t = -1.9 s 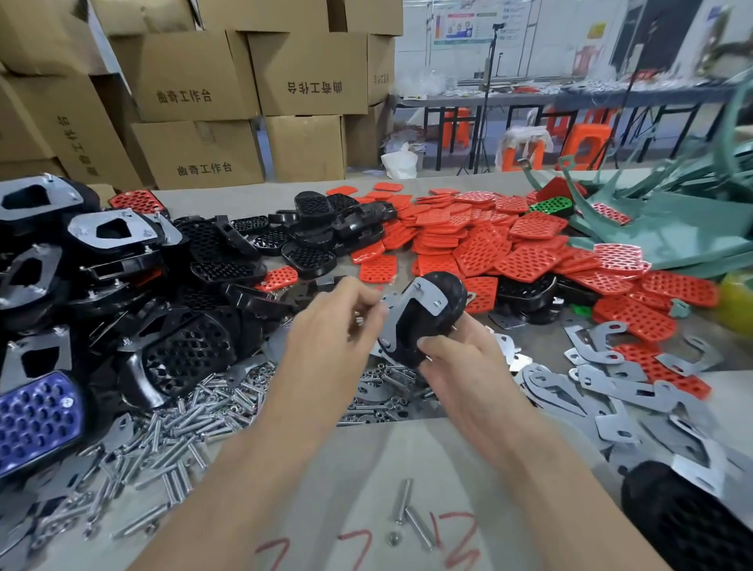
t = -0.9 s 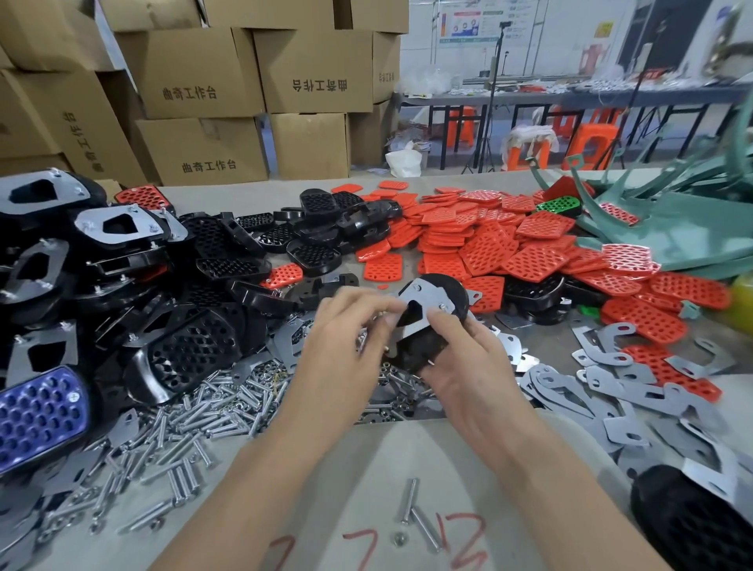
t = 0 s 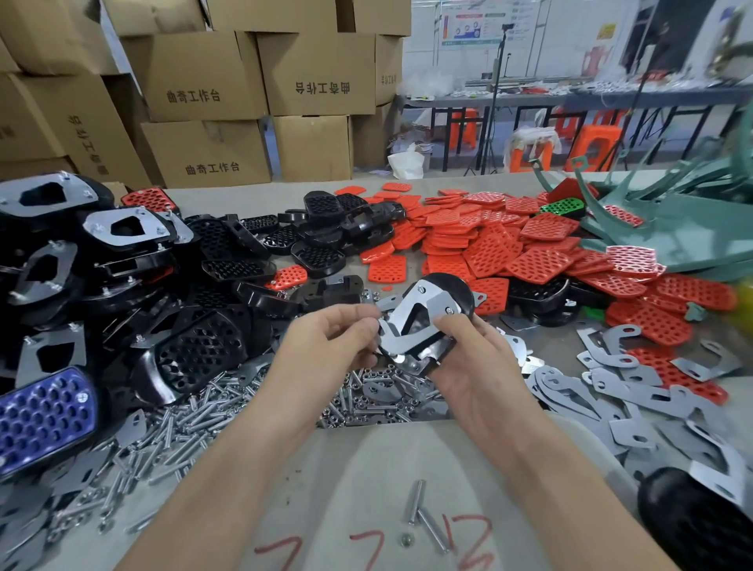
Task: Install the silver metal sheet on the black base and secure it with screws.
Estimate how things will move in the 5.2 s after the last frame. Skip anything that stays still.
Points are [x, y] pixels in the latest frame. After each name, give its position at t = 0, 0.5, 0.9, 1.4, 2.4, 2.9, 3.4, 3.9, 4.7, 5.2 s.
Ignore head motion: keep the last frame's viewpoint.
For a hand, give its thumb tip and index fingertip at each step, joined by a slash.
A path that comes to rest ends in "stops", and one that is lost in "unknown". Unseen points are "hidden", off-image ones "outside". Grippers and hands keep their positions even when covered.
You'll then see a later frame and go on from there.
black pedal base with silver metal plate: [426, 319] [436, 317] [436, 316] [435, 317] [479, 312] [487, 313] [468, 321] [451, 323] [414, 341] [407, 342]
left hand: [371, 324]/[382, 318] [393, 336]/[408, 330] [389, 329]/[398, 310] [382, 323]/[394, 311] [382, 372]/[392, 365] [401, 393]/[410, 390] [409, 379]/[411, 386] [397, 373]/[396, 376] [393, 321]/[393, 315] [390, 315]/[384, 319]
right hand: [429, 323]/[411, 315] [436, 319]/[426, 302] [442, 314]/[424, 300] [437, 313]/[422, 301] [479, 305]/[460, 292] [488, 298]/[472, 288] [473, 314]/[451, 303] [451, 317]/[439, 307] [414, 336]/[398, 320] [404, 339]/[390, 317]

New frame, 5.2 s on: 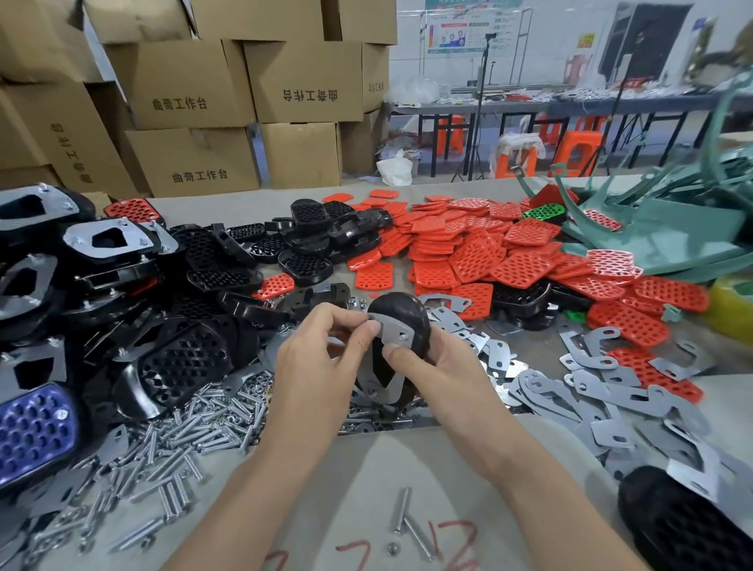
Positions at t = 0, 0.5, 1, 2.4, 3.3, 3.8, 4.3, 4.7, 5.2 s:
black pedal base with silver metal plate: [392, 350] [390, 347] [387, 349] [388, 343] [389, 339] [387, 343] [437, 322] [452, 324] [448, 326]
left hand: [374, 323]/[368, 328] [366, 327]/[377, 324] [369, 320]/[372, 313] [366, 317]/[369, 315] [361, 320]/[381, 293] [372, 311]/[367, 299] [365, 347]/[371, 352] [395, 380]/[398, 378] [409, 393]/[411, 391]
right hand: [389, 347]/[375, 326] [387, 348]/[374, 328] [382, 346]/[364, 322] [375, 346]/[365, 322] [380, 342]/[367, 319] [380, 344]/[365, 321] [435, 319]/[422, 308] [458, 323]/[439, 312] [451, 320]/[435, 309]

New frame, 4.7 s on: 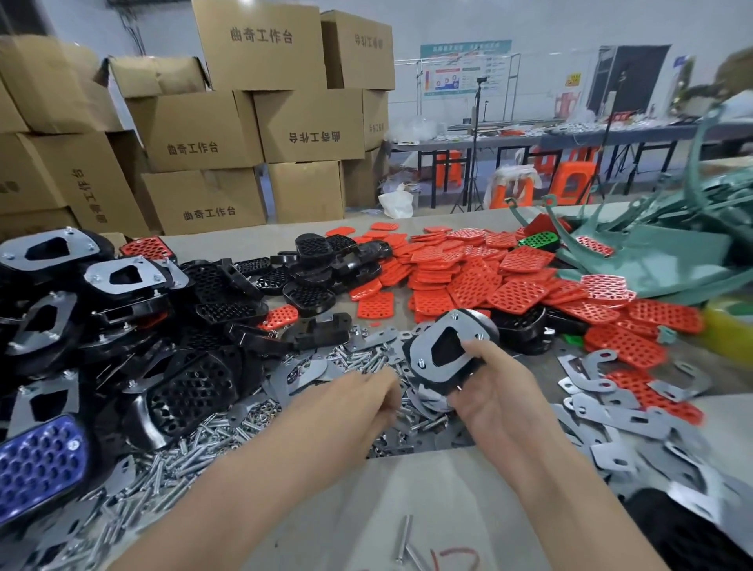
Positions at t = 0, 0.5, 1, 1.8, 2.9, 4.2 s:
black pedal base with silver metal plate: [449, 348] [445, 351] [419, 358] [409, 367] [401, 361] [410, 361]
left hand: [395, 405]/[397, 403] [409, 418]/[412, 416] [405, 344]/[413, 335] [402, 350]/[428, 341] [405, 351]/[407, 341] [353, 415]/[355, 410]
right hand: [455, 348]/[436, 338] [448, 344]/[432, 334] [413, 354]/[400, 343] [399, 365]/[383, 362] [395, 359]/[390, 343] [417, 360]/[405, 349]

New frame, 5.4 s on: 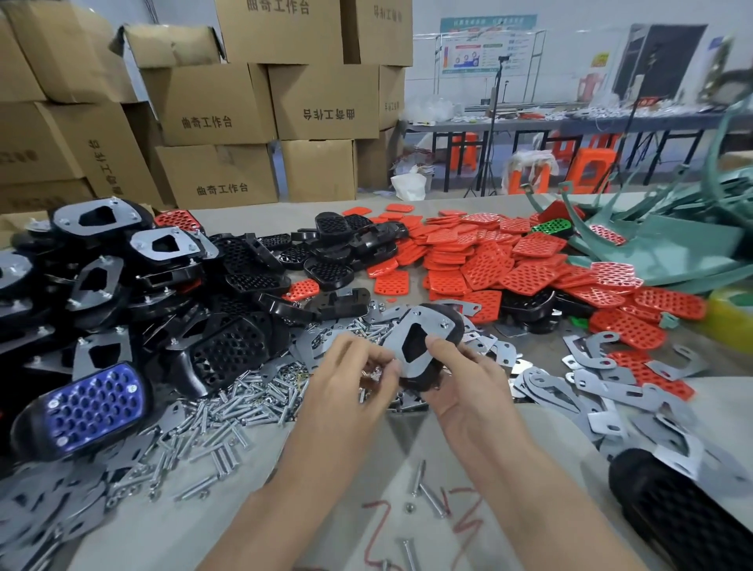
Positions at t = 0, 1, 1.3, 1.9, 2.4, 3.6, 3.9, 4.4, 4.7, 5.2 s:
black pedal base with silver metal plate: [421, 345] [338, 481] [339, 487] [341, 492] [339, 491] [340, 477] [350, 469] [356, 457] [356, 465] [379, 457]
left hand: [396, 363]/[397, 367] [292, 540]/[320, 508] [307, 556]/[332, 517] [302, 556]/[325, 527] [334, 550]/[325, 507] [334, 423]/[335, 435] [330, 435]/[349, 429] [319, 429]/[333, 418] [359, 450]/[340, 443] [365, 466]/[366, 390]
right hand: [423, 343]/[412, 338] [344, 466]/[337, 463] [347, 464]/[368, 441] [368, 442]/[362, 446] [366, 435]/[378, 448] [312, 505]/[340, 484] [324, 477]/[350, 446] [343, 432]/[354, 406] [345, 395]/[369, 404] [415, 407]/[418, 383]

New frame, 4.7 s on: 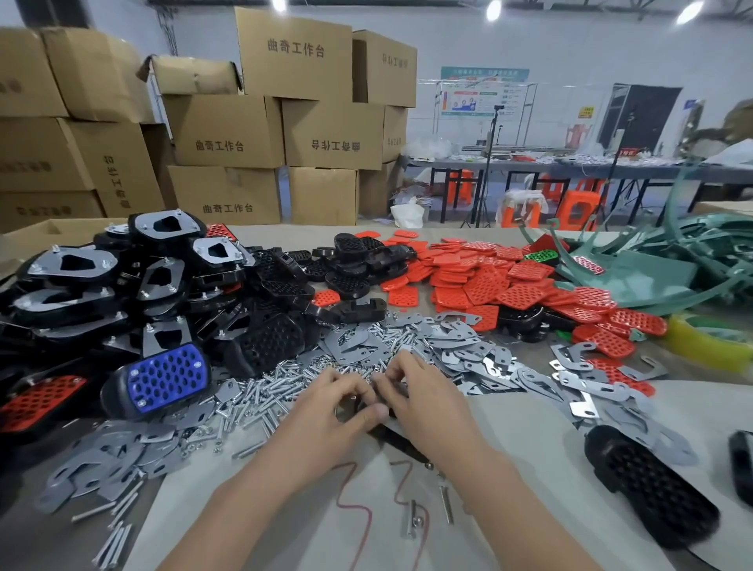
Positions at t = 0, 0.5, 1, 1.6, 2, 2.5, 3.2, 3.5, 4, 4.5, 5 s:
black pedal base with silver metal plate: [386, 429] [409, 416] [423, 415] [415, 398] [405, 407] [406, 403] [383, 394] [376, 394] [376, 397] [372, 389] [370, 388]
left hand: [392, 412]/[376, 408] [403, 415]/[398, 366] [407, 413]/[428, 376] [419, 382]/[420, 346] [410, 386]/[415, 353] [411, 396]/[417, 353] [358, 366]/[355, 374] [339, 371]/[360, 377] [353, 372]/[361, 366] [348, 373]/[358, 377] [346, 372]/[350, 380]
right hand: [375, 375]/[394, 383] [437, 379]/[437, 365] [441, 387]/[445, 396] [396, 432]/[425, 354] [369, 460]/[414, 360] [382, 432]/[399, 357] [416, 379]/[415, 375] [388, 393]/[393, 367] [385, 384]/[393, 383] [371, 380]/[387, 376] [374, 374]/[404, 375]

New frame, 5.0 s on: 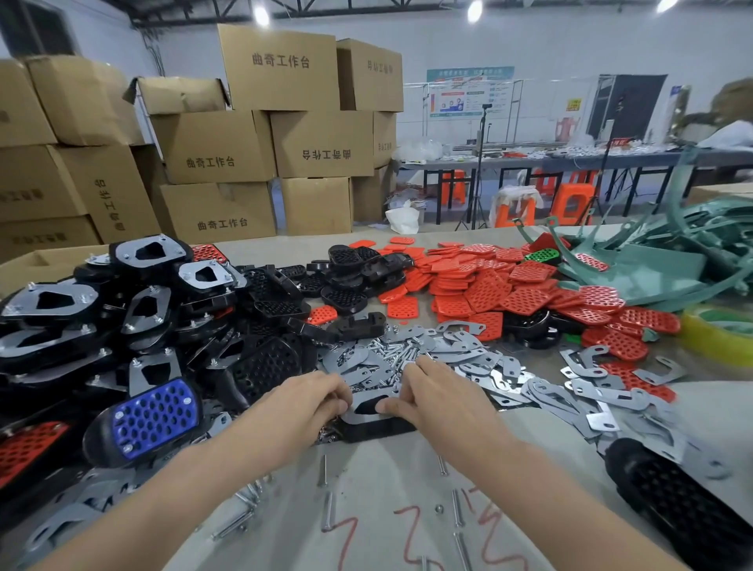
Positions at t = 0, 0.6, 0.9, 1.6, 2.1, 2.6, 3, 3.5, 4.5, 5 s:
left hand: [345, 399]/[349, 408] [337, 398]/[354, 405] [329, 395]/[364, 382] [360, 384]/[368, 382] [385, 377]/[402, 384] [393, 375]/[389, 379] [398, 376]/[391, 380] [384, 369]/[403, 370] [352, 398]/[346, 408] [339, 393]/[354, 399]
right hand: [374, 399]/[407, 398] [391, 407]/[407, 413] [379, 399]/[399, 400] [384, 402]/[401, 407] [389, 403]/[403, 408] [379, 400]/[412, 404] [388, 403]/[408, 406] [390, 404]/[399, 410] [379, 398]/[412, 407] [379, 398]/[406, 406]

